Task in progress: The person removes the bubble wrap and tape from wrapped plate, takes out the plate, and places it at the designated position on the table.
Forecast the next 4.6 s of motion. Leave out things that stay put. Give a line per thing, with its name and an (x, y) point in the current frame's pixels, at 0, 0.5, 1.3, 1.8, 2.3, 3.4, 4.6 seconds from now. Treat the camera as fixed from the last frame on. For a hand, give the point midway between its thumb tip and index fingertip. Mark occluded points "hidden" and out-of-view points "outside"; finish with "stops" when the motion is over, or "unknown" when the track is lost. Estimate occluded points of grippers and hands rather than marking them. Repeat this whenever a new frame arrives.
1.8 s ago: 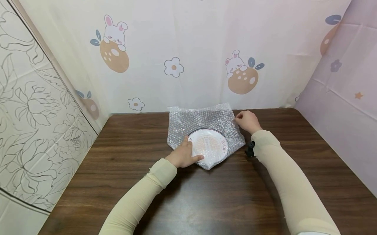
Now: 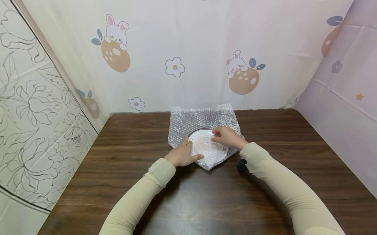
clear bubble wrap sheet: (205, 134) (205, 134) (205, 134) (205, 134) (205, 135) (206, 137) (209, 142)
right hand: (218, 137) (219, 135) (225, 130) (231, 131) (239, 134) (244, 146) (240, 164)

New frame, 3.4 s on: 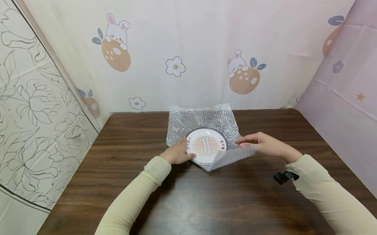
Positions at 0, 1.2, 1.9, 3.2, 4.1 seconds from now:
clear bubble wrap sheet: (206, 136) (209, 142) stops
right hand: (245, 146) (240, 164) (240, 168) (234, 145) (231, 148)

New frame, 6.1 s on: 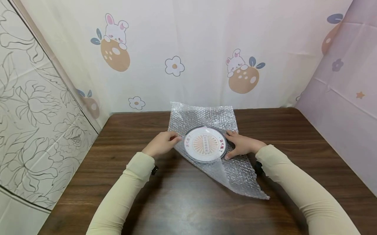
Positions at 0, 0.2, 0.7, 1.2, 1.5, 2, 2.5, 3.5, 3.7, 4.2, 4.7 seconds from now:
clear bubble wrap sheet: (210, 146) (210, 145) (209, 148) (210, 150) (209, 151) stops
left hand: (185, 141) (183, 141) (178, 148) (180, 157) (182, 160) (185, 163) unknown

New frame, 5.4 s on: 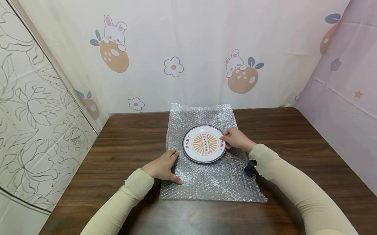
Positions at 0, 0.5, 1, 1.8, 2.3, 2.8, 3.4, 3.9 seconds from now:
white plate with orange sunburst pattern: (205, 144) (209, 140) (221, 131) (247, 124) (259, 127) (265, 131) (270, 133) hidden
right hand: (229, 140) (233, 136) (246, 128) (274, 123) (286, 128) (294, 131) (298, 135) unknown

